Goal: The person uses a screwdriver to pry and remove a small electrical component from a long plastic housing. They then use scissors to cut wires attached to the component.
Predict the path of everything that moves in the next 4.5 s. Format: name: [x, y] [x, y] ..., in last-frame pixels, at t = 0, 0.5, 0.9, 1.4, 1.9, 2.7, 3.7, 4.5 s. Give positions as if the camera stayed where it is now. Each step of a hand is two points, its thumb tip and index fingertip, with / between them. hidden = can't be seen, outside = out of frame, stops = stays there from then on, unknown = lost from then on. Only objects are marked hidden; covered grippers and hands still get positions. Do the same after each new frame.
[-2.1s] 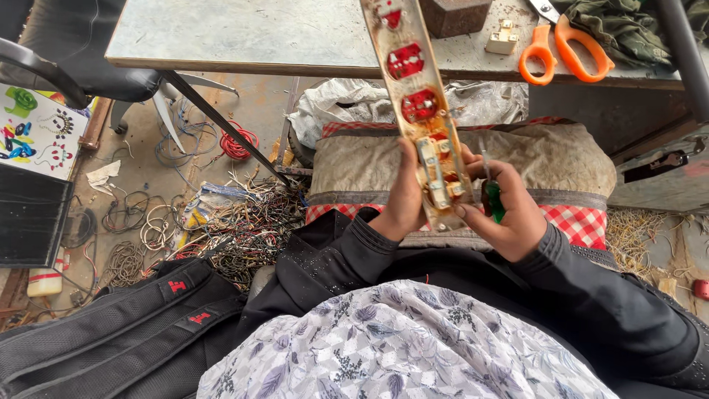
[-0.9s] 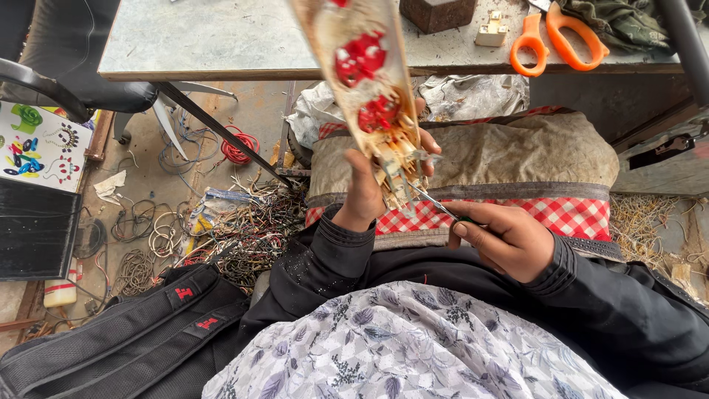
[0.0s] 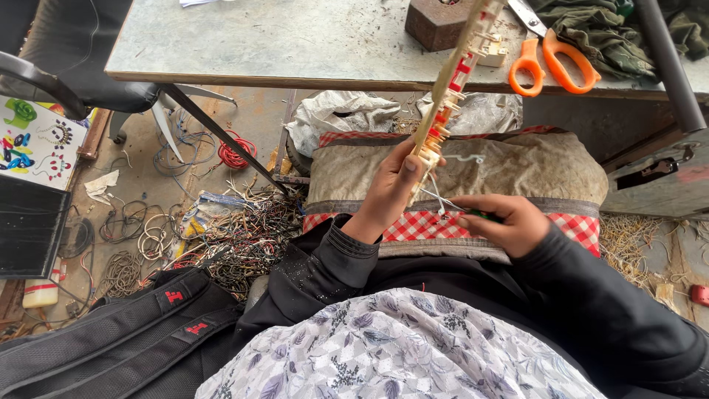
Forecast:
long cream power strip housing with red sockets: [449, 95] [479, 100] [451, 91] [439, 88] [443, 87] [441, 87] [429, 94] [435, 95]
green-handled screwdriver: [463, 209] [450, 200] [463, 210] [470, 198] stops
left hand: [413, 162]/[436, 134] [441, 163]/[443, 129] [422, 155]/[434, 122] [415, 150]/[427, 120] [422, 150]/[429, 120] [418, 151]/[428, 120] [413, 147]/[425, 117] [414, 148]/[431, 122]
right hand: [461, 223]/[449, 200] [471, 224]/[449, 193] [471, 222]/[450, 204] [467, 210]/[482, 203] [478, 208]/[477, 191] [471, 211]/[468, 193] stops

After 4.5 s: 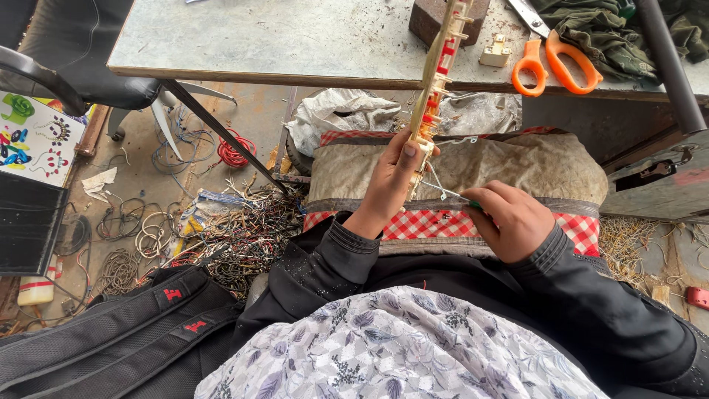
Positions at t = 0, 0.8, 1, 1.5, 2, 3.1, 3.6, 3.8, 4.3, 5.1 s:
long cream power strip housing with red sockets: [433, 94] [441, 88] [430, 94] [428, 91] [425, 94] [418, 94] [451, 120] [459, 121] [468, 121] [456, 118]
green-handled screwdriver: [466, 199] [473, 194] [474, 194] [470, 195] [468, 196] [479, 188] [484, 235] [473, 231] [471, 233] [480, 230]
left hand: [413, 147]/[429, 121] [415, 150]/[428, 121] [411, 148]/[423, 118] [407, 147]/[421, 118] [406, 145]/[424, 121] [397, 144]/[418, 117] [419, 150]/[474, 145] [428, 152]/[480, 148] [432, 153]/[487, 151] [424, 148]/[480, 146]
right hand: [469, 212]/[466, 194] [474, 201]/[477, 187] [480, 204]/[477, 186] [478, 206]/[473, 184] [471, 209]/[469, 187] [486, 200]/[483, 186] [470, 215]/[472, 202] [473, 216]/[469, 201] [477, 223]/[469, 199] [470, 213]/[472, 198]

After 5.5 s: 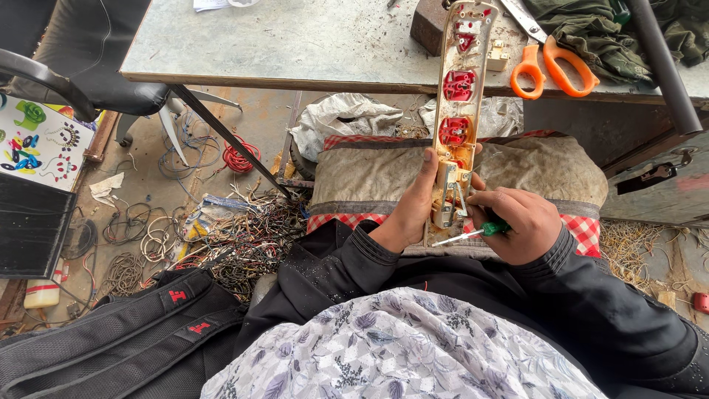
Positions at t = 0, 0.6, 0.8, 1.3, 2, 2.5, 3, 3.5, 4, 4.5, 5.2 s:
long cream power strip housing with red sockets: [455, 122] [451, 120] [451, 120] [447, 119] [447, 119] [448, 118] [429, 110] stops
left hand: [424, 149]/[477, 147] [419, 148]/[475, 146] [419, 147]/[474, 145] [415, 147]/[471, 143] [416, 146]/[471, 144] [415, 146]/[471, 144] [401, 140]/[456, 133] stops

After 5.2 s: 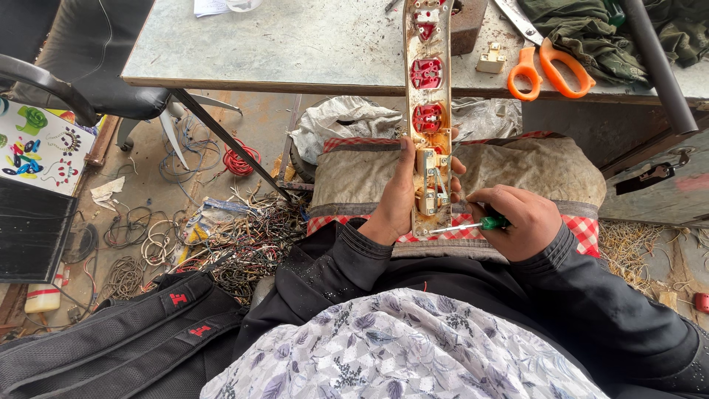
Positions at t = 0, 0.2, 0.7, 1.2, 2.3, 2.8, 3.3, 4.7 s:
long cream power strip housing with red sockets: [428, 111] [426, 110] [379, 104] [380, 104] [414, 108] [363, 103] [362, 106] [410, 100]
green-handled screwdriver: [479, 224] [478, 223] [473, 201] [457, 216] [445, 206] [464, 220] [454, 228] [450, 208]
left hand: [400, 139]/[455, 133] [398, 138]/[453, 131] [350, 121]/[407, 100] [346, 124]/[414, 101] [394, 161]/[423, 129] [342, 131]/[402, 100] [336, 141]/[404, 105] [394, 161]/[425, 139]
right hand: [472, 216]/[473, 200] [474, 215]/[474, 198] [480, 218]/[472, 193] [467, 230]/[457, 212] [460, 230]/[450, 205] [468, 234]/[460, 211] [465, 226]/[439, 233] [465, 229]/[454, 204]

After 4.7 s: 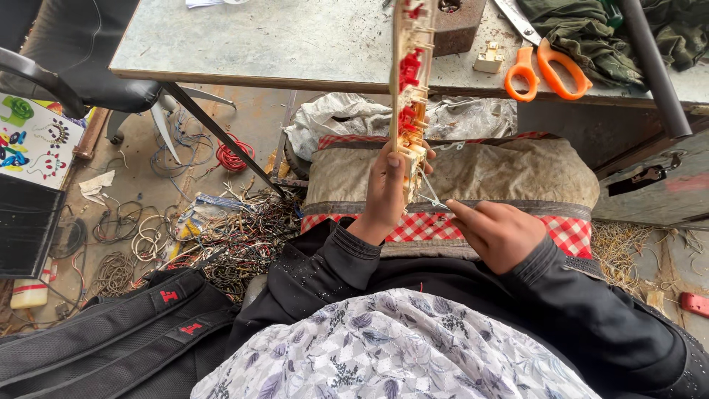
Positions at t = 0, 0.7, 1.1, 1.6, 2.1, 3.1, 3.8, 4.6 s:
long cream power strip housing with red sockets: [410, 98] [394, 95] [400, 98] [395, 97] [396, 98] [391, 99] [394, 99] [403, 101]
left hand: [393, 158]/[423, 137] [383, 153]/[411, 126] [389, 154]/[419, 137] [384, 150]/[414, 125] [387, 152]/[414, 132] [382, 149]/[411, 123] [385, 150]/[411, 124] [392, 151]/[418, 130]

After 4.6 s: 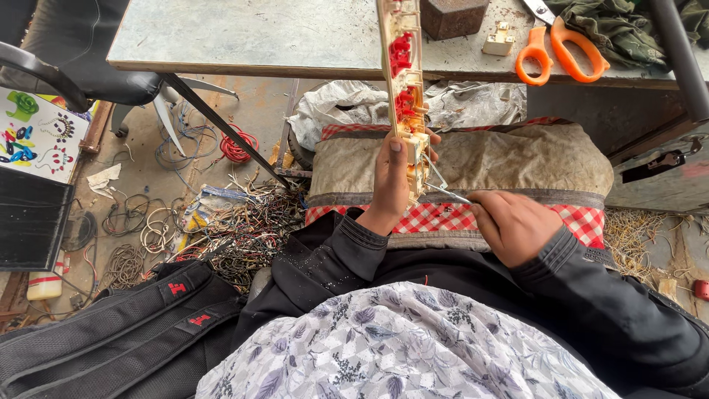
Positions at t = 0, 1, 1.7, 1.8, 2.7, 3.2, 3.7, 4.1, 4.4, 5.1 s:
long cream power strip housing with red sockets: [405, 89] [393, 88] [394, 88] [389, 89] [385, 96] [398, 97] [401, 99] [402, 98] [412, 96] [432, 108]
green-handled screwdriver: [466, 201] [460, 193] [462, 193] [463, 191] [471, 185] [462, 194] [468, 205] [468, 203] [472, 203] [482, 202]
left hand: [394, 142]/[423, 119] [384, 137]/[416, 119] [387, 136]/[417, 115] [380, 135]/[412, 107] [370, 129]/[413, 104] [371, 125]/[431, 109] [377, 131]/[435, 108] [377, 133]/[433, 108] [389, 137]/[436, 108] [405, 134]/[457, 125]
right hand: [471, 210]/[470, 192] [473, 210]/[466, 192] [473, 207]/[468, 186] [473, 206]/[467, 185] [484, 200]/[479, 181] [474, 211]/[464, 191] [476, 211]/[466, 199] [477, 209]/[468, 199] [482, 208]/[468, 199] [471, 204]/[471, 188]

